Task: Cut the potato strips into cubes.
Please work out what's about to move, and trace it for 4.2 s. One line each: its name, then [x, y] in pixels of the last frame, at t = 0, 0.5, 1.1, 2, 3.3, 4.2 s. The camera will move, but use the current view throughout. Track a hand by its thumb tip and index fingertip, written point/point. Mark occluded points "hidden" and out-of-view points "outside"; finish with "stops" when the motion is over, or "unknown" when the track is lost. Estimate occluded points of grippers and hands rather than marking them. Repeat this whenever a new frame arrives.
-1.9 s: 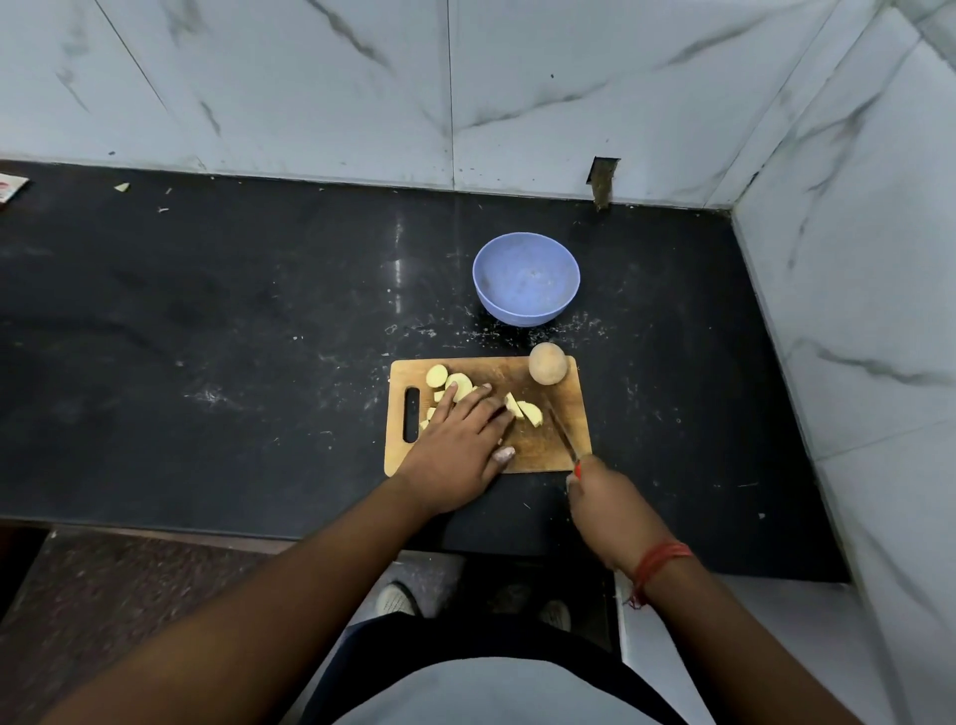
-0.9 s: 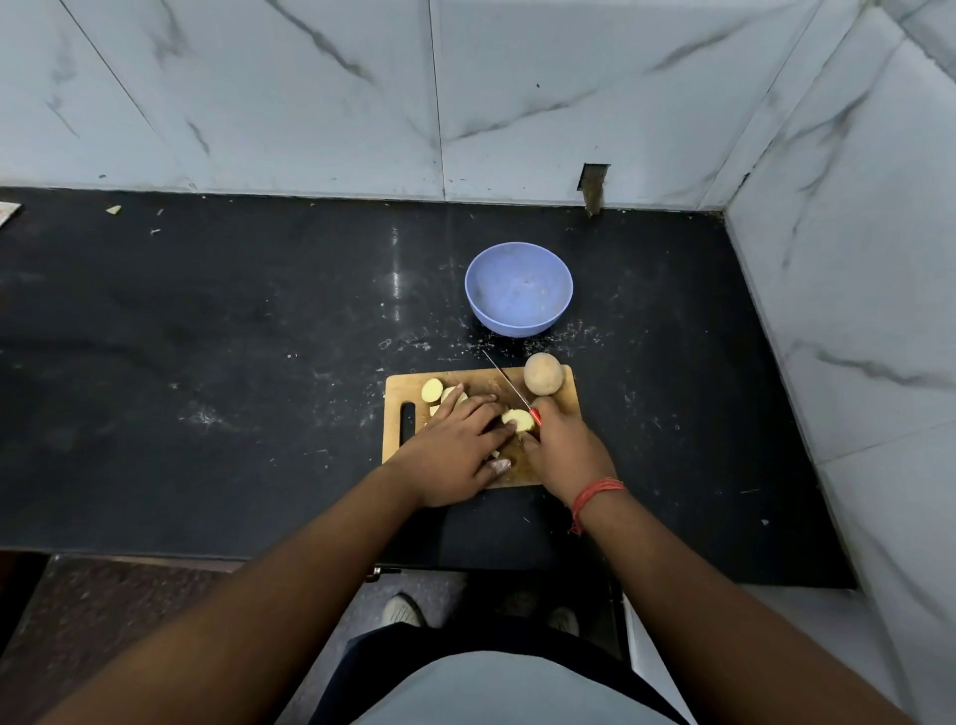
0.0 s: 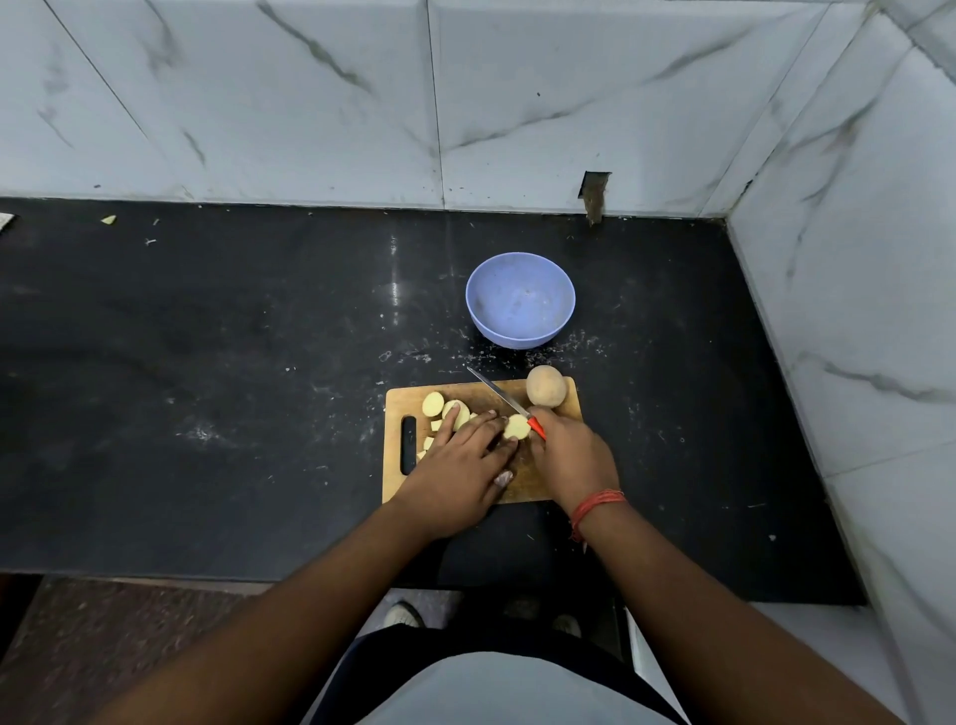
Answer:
red-handled knife: [518, 408] [519, 410] [542, 437] [543, 466] [597, 461] [525, 398]
left hand: [508, 469]/[511, 434] [504, 471]/[509, 432] [503, 471]/[508, 431] [506, 476]/[503, 434] [549, 486]/[538, 435] [450, 420]/[436, 388]
right hand: [533, 430]/[529, 422] [529, 430]/[524, 416] [541, 453]/[545, 461] [553, 508]/[551, 496] [591, 478]/[592, 495] [528, 413]/[526, 423]

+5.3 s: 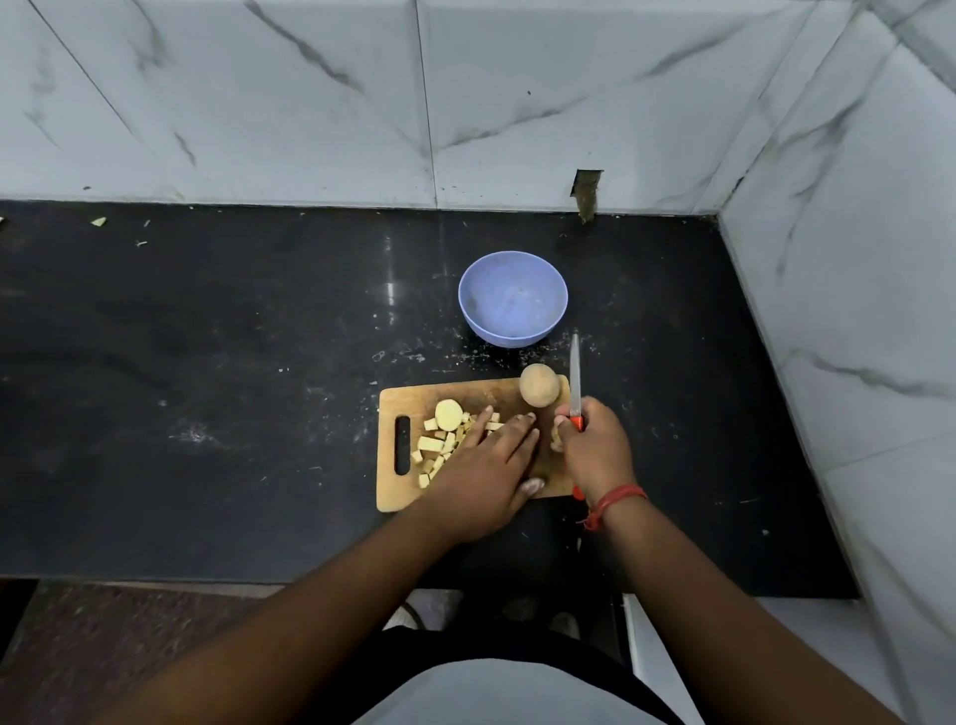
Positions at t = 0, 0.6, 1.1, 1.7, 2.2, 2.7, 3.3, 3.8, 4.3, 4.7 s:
red-handled knife: [577, 407] [563, 415] [561, 410] [557, 454] [552, 451] [550, 455] [574, 477] [545, 456] [539, 451] [559, 481]
small potato end slice with skin: [557, 437] [541, 440] [531, 434] [529, 430] [528, 430] [529, 431] [532, 432] [530, 432] [531, 433] [534, 439]
right hand: [565, 418]/[559, 417] [565, 434]/[549, 428] [552, 426]/[540, 421] [560, 475]/[568, 478] [566, 494]/[563, 481] [558, 511]/[558, 483] [578, 511]/[580, 513] [556, 495]/[546, 498] [530, 476]/[541, 453] [564, 511]/[570, 517]

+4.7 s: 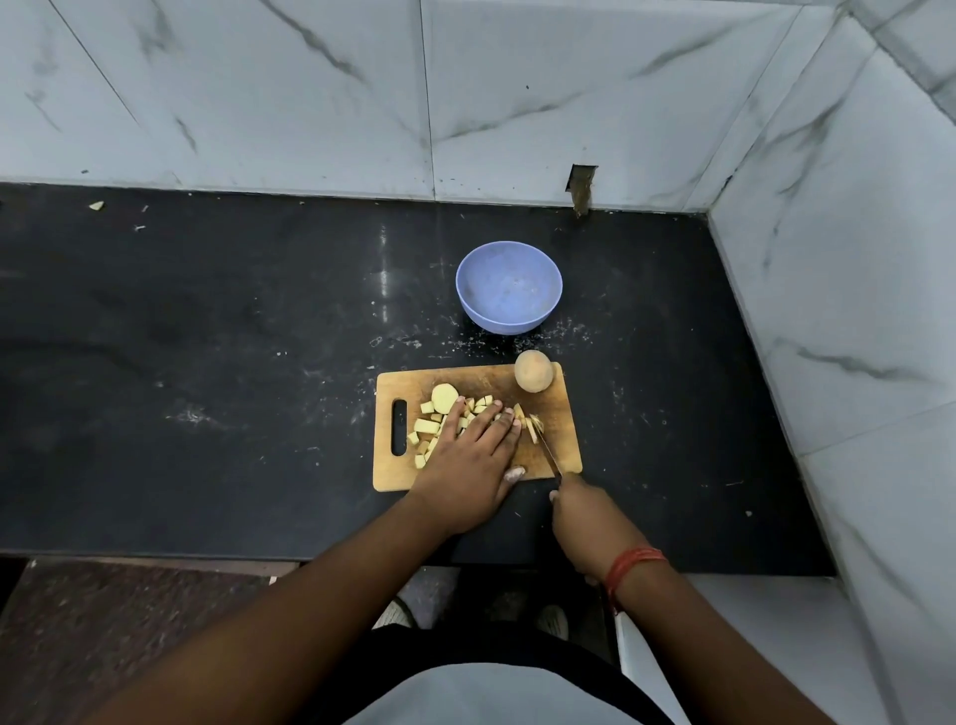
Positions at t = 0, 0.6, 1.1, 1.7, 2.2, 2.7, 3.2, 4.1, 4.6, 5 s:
red-handled knife: [551, 462] [567, 429] [550, 428] [531, 443] [539, 461] [526, 446] [531, 469] [543, 411] stops
left hand: [521, 466]/[514, 420] [524, 465]/[516, 428] [517, 454]/[520, 420] [506, 460]/[509, 419] [506, 463]/[505, 423] [504, 465]/[504, 422] [505, 464]/[504, 422] [541, 471]/[527, 436] [528, 470]/[527, 430] [528, 476]/[531, 434]
right hand: [556, 491]/[562, 498] [568, 451]/[572, 463] [548, 447]/[553, 451] [538, 489]/[535, 471] [543, 506]/[545, 494] [532, 509]/[537, 480] [540, 528]/[541, 508] [555, 434]/[541, 425] [543, 435]/[545, 429] [544, 436]/[546, 430]

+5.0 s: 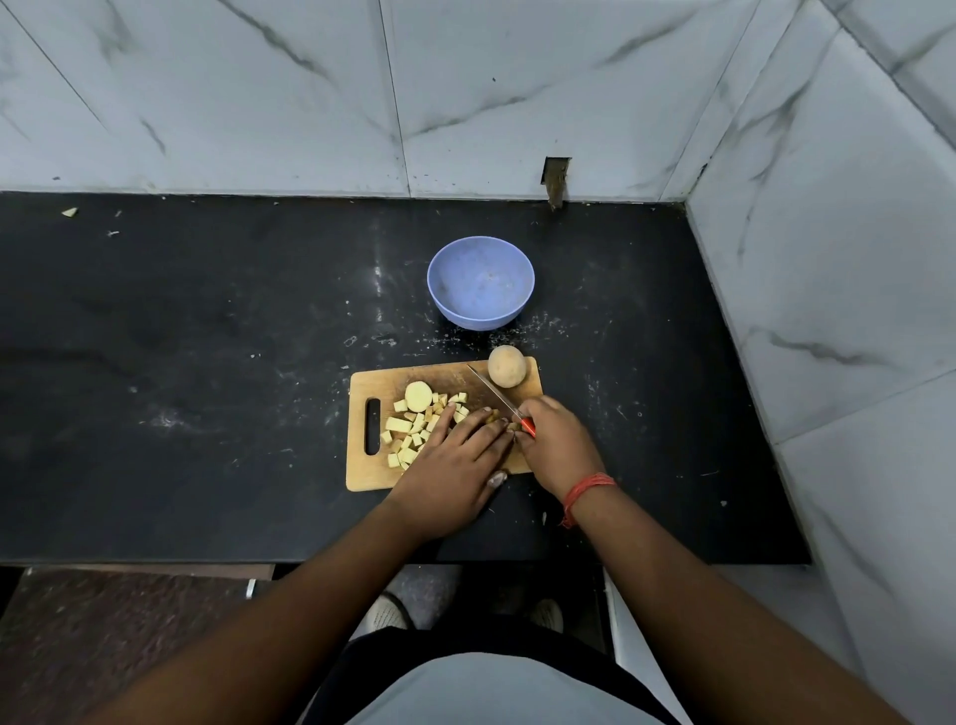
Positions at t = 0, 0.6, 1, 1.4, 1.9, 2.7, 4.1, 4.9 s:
red-handled knife: [511, 407] [539, 452] [525, 450] [535, 479] [521, 458] [514, 447] [541, 408] [475, 380]
large round potato slice: [418, 396] [418, 396] [418, 396] [418, 396] [418, 396] [418, 396] [418, 396] [482, 412]
pile of potato cubes: [415, 432] [415, 432] [415, 432] [415, 432] [415, 432] [415, 432] [456, 419] [398, 411]
left hand: [501, 471]/[505, 429] [500, 471]/[503, 431] [498, 471]/[501, 433] [497, 471]/[500, 433] [494, 471]/[498, 430] [493, 472]/[497, 429] [468, 433]/[469, 397] [425, 377]/[428, 390]
right hand: [517, 431]/[518, 425] [541, 473]/[545, 485] [543, 502]/[534, 490] [553, 535]/[550, 520] [533, 502]/[528, 492] [523, 460]/[520, 506] [533, 424]/[526, 433] [477, 397]/[468, 403]

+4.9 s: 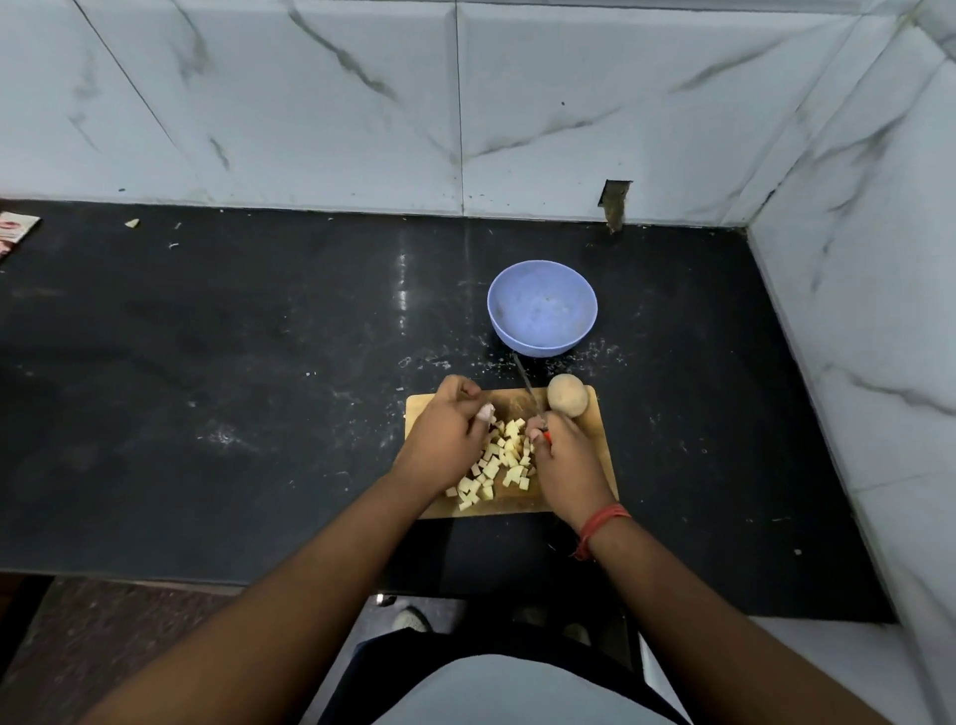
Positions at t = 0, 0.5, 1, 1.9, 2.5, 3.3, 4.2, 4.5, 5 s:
red-handled knife: [538, 411] [612, 428] [591, 434] [578, 456] [576, 471] [574, 475] [575, 475] [568, 477] [569, 492]
large round potato slice: [540, 441] [582, 454] [565, 462] [555, 462] [551, 460] [551, 451] stops
pile of potato cubes: [497, 460] [497, 460] [519, 452] [471, 444] stops
left hand: [486, 406]/[486, 417] [573, 487]/[573, 446] [523, 471]/[510, 424] [555, 523]/[548, 473] [552, 525]/[547, 471] [552, 513]/[547, 458] [545, 510]/[540, 459] [542, 506]/[540, 459] [541, 503]/[540, 460]
right hand: [539, 428]/[529, 434] [603, 450]/[594, 450] [592, 454]/[584, 448] [580, 477]/[571, 470] [580, 495]/[580, 488] [584, 507]/[578, 489] [596, 522]/[588, 505] [588, 520]/[581, 507] [581, 529]/[573, 518]

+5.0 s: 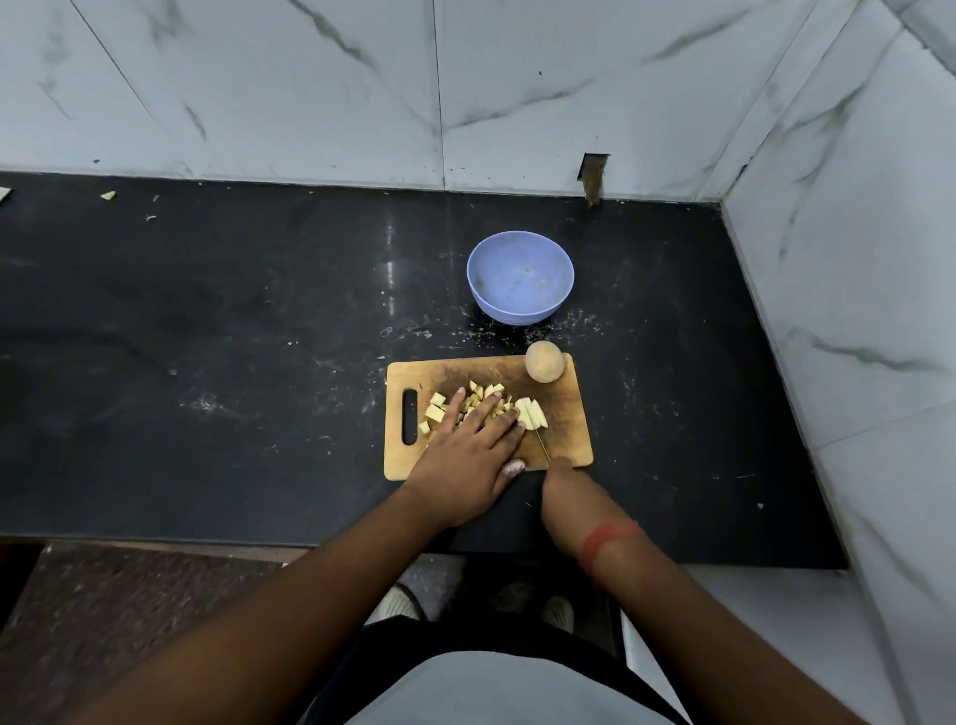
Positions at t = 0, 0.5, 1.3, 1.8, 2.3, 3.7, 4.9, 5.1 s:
red-handled knife: [545, 451] [569, 429] [545, 392] [532, 392] [528, 384] [519, 390] [566, 401] [558, 438]
right hand: [556, 485]/[550, 477] [567, 446]/[570, 451] [557, 423]/[552, 410] [548, 421]/[538, 410] [539, 401]/[538, 402] [536, 407]/[539, 413] [564, 429]/[561, 419] [559, 466]/[564, 457]

